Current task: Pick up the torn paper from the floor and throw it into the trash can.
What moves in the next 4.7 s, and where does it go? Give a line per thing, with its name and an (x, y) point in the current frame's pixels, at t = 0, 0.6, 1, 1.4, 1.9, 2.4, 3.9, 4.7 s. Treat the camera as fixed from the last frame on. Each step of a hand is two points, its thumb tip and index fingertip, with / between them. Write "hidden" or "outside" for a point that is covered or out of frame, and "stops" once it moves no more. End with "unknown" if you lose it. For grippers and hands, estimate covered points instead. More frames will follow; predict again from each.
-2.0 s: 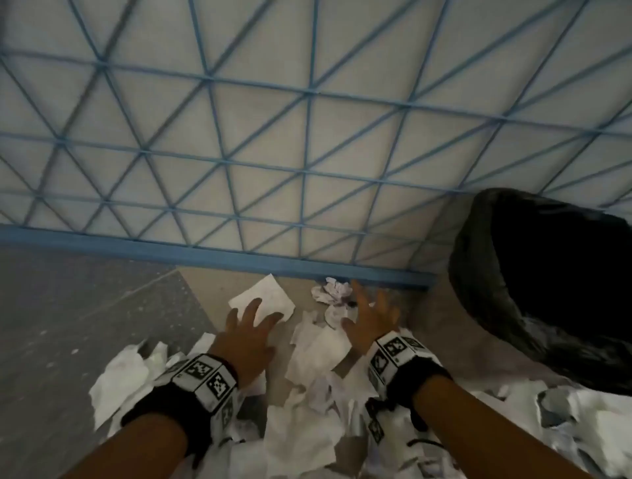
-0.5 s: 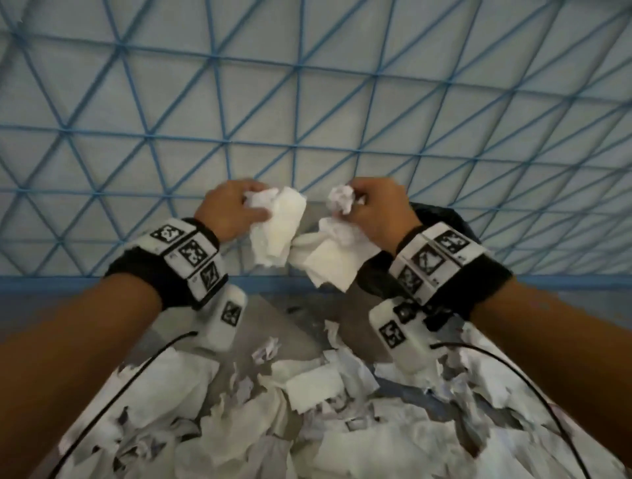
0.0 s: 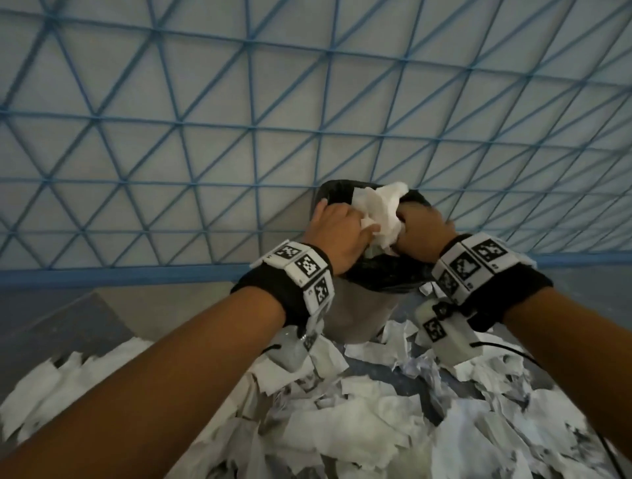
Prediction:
bunch of torn white paper: (263, 362) (263, 362) (242, 352) (219, 351) (236, 217) (374, 225) hidden hidden
bunch of torn white paper: hidden hidden (281, 366) (261, 384) (321, 213) (392, 224) hidden hidden
bunch of torn white paper: (129, 370) (129, 370) (129, 370) (129, 370) (129, 370) hidden (169, 358) (192, 269)
torn white paper piece: hidden hidden hidden hidden hidden hidden (254, 366) (276, 216)
left hand: (369, 222)/(359, 217) (233, 341)/(242, 310) (255, 391)/(264, 364) (220, 353)/(230, 347) (239, 192)/(236, 177) (375, 236)/(366, 237) (158, 359)/(163, 347) (175, 264)/(180, 251)
right hand: (384, 237)/(390, 216) (296, 342)/(281, 324) (287, 359)/(283, 337) (266, 384)/(260, 373) (311, 198)/(314, 188) (402, 222)/(390, 210) (266, 352)/(258, 346) (291, 232)/(294, 230)

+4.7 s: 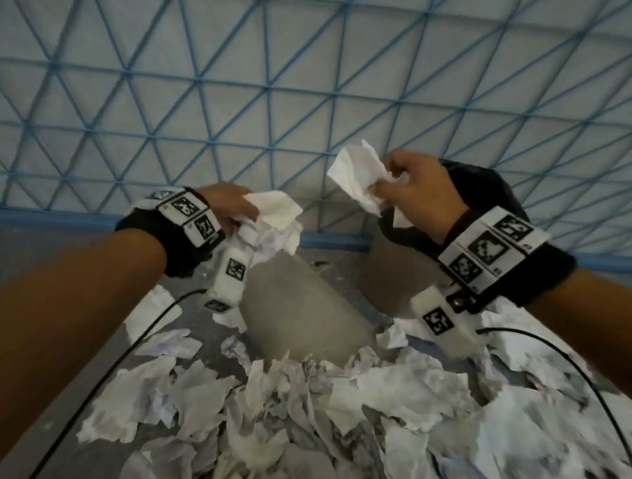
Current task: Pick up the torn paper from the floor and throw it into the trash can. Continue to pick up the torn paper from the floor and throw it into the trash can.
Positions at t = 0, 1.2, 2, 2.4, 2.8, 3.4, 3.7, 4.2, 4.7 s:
bunch of torn white paper: hidden (223, 304) (180, 327) (151, 348) (177, 375) (398, 150) (425, 177) hidden hidden
bunch of torn white paper: hidden (199, 394) (215, 319) (197, 385) (231, 347) (462, 157) (485, 193) hidden hidden
bunch of crumpled paper scraps: hidden hidden hidden hidden hidden hidden hidden (287, 386) (262, 395)
left hand: (257, 217)/(258, 208) (196, 273)/(205, 246) (178, 343)/(181, 326) (170, 384)/(172, 350) (180, 376)/(191, 352) (414, 139)/(376, 119) (463, 197)/(446, 194) (279, 266)/(282, 243) (211, 416)/(220, 380)
right hand: (371, 193)/(379, 189) (290, 296)/(271, 293) (224, 316)/(219, 312) (219, 385)/(200, 366) (252, 328)/(251, 326) (475, 162)/(477, 165) (478, 185)/(481, 161) (320, 250)/(315, 230) (284, 391)/(274, 376)

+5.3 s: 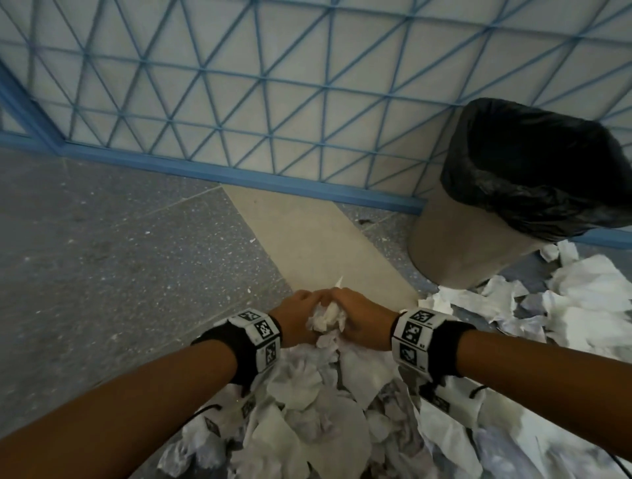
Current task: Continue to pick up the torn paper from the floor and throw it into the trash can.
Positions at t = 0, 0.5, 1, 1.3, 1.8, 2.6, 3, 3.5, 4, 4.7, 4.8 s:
bunch of crumpled paper scraps: (322, 319) (313, 335) (361, 166) (552, 53) (489, 168) hidden hidden hidden hidden hidden hidden
bunch of crumpled paper scraps: (336, 318) (357, 342) (437, 207) (581, 113) (502, 177) (502, 177) (502, 177) (502, 177) (502, 177) hidden hidden
bunch of crumpled paper scraps: hidden hidden hidden hidden (353, 247) (332, 247) (312, 275) (313, 340) (303, 300) (563, 99) (546, 145)
bunch of torn white paper: hidden hidden hidden hidden hidden (372, 240) (327, 310) (337, 326) (358, 296) (558, 164) (509, 171)
left hand: (329, 345)/(327, 295) (298, 334)/(309, 321) (345, 198)/(360, 184) (526, 89)/(540, 86) (505, 109)/(500, 115) (327, 283)/(335, 251) (304, 284)/(303, 282) (310, 387)/(304, 342) (313, 297)/(309, 278) (557, 124)/(557, 72) (552, 164)/(542, 136)
right hand: (330, 333)/(319, 302) (372, 337)/(357, 329) (465, 188)/(456, 173) (606, 94)/(614, 77) (593, 108)/(571, 97) (374, 268)/(364, 253) (341, 331)/(337, 311) (365, 386)/(341, 352) (372, 296)/(367, 291) (572, 165)/(578, 137) (585, 163)/(587, 134)

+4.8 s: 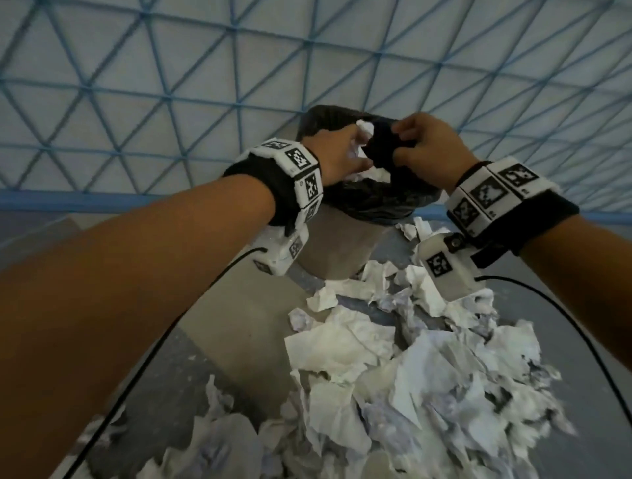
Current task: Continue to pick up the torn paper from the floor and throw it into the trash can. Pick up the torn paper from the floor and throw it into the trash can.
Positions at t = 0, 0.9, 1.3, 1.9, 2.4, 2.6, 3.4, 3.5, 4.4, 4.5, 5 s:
bunch of crumpled paper scraps: (363, 143) (312, 145) stops
bunch of crumpled paper scraps: hidden outside outside (114, 469) (213, 188) (311, 85) hidden hidden hidden hidden hidden
bunch of torn white paper: hidden (269, 280) (190, 319) (228, 369) (276, 161) (368, 89) (351, 154) stops
bunch of torn white paper: hidden hidden hidden hidden (202, 446) (202, 446) (202, 446) (202, 446) (225, 406) (231, 403) (223, 415)
left hand: (371, 159)/(364, 136) (118, 368)/(127, 328) outside/(106, 415) (113, 450)/(133, 409) (222, 188)/(215, 165) (332, 88)/(304, 76) (185, 287)/(202, 269) (158, 358)/(175, 333) outside outside outside
right hand: (393, 156)/(393, 132) (277, 314)/(254, 295) (194, 338)/(185, 328) (219, 354)/(209, 351) (273, 145)/(274, 123) (371, 84)/(372, 77) (235, 319)/(229, 321) (217, 394)/(209, 387) (269, 429)/(227, 422) (262, 416)/(233, 407) (244, 450)/(226, 419)

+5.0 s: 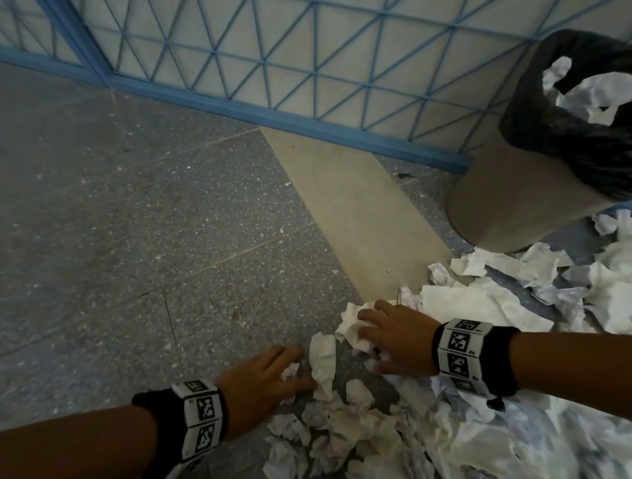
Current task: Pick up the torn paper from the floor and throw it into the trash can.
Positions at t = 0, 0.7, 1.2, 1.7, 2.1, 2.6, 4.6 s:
small crumpled paper scraps: (290, 372) (337, 334) outside hidden hidden hidden hidden
bunch of torn white paper: (357, 326) (387, 281) outside (621, 108) hidden hidden hidden
bunch of crumpled paper scraps: (331, 430) (331, 430) (331, 430) (331, 430) (332, 435) (368, 380) (597, 125)
left hand: (272, 429)/(300, 392) (337, 328)/(350, 317) outside (573, 162)/(563, 107) (273, 462)/(332, 433) (361, 383)/(362, 380) (602, 103)/(602, 122)
right hand: (370, 361)/(356, 331) (396, 272)/(382, 259) outside (483, 323)/(476, 305) outside/(374, 470) (415, 403)/(397, 395) outside/(617, 114)

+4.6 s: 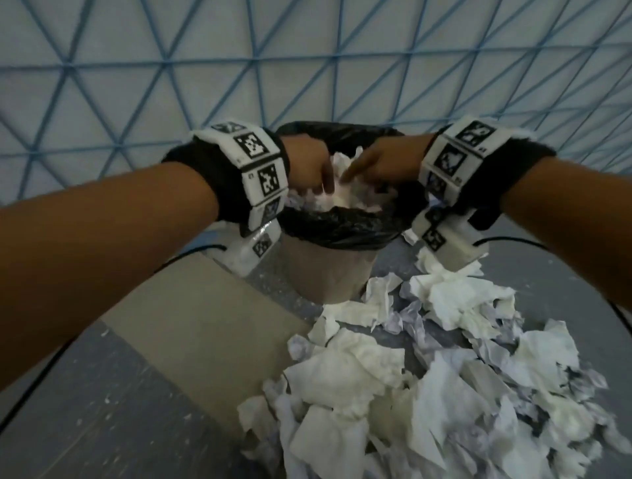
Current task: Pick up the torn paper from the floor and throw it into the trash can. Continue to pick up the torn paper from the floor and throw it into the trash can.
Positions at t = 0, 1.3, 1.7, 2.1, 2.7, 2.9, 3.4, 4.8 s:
large torn white paper pieces: (344, 373) (338, 359) (321, 359) (341, 358) (230, 242) (276, 86) (340, 158) (335, 171)
torn white paper piece: (354, 312) (349, 310) (369, 313) (359, 324) (386, 252) (395, 134) (381, 165) (380, 179)
bunch of crumpled paper scraps: hidden hidden hidden hidden (254, 439) (254, 439) (254, 439) (270, 367)
left hand: (322, 181)/(336, 189) (309, 358)/(307, 343) (308, 352)/(315, 325) (319, 362)/(311, 355) (233, 261)/(243, 235) (267, 118)/(270, 82) (327, 182)/(318, 183) (265, 351)/(288, 337)
right hand: (364, 180)/(343, 179) (361, 316)/(365, 318) (347, 362)/(334, 333) (366, 362)/(361, 348) (391, 258)/(379, 246) (399, 136)/(396, 111) (350, 167)/(345, 152) (310, 446)/(308, 391)

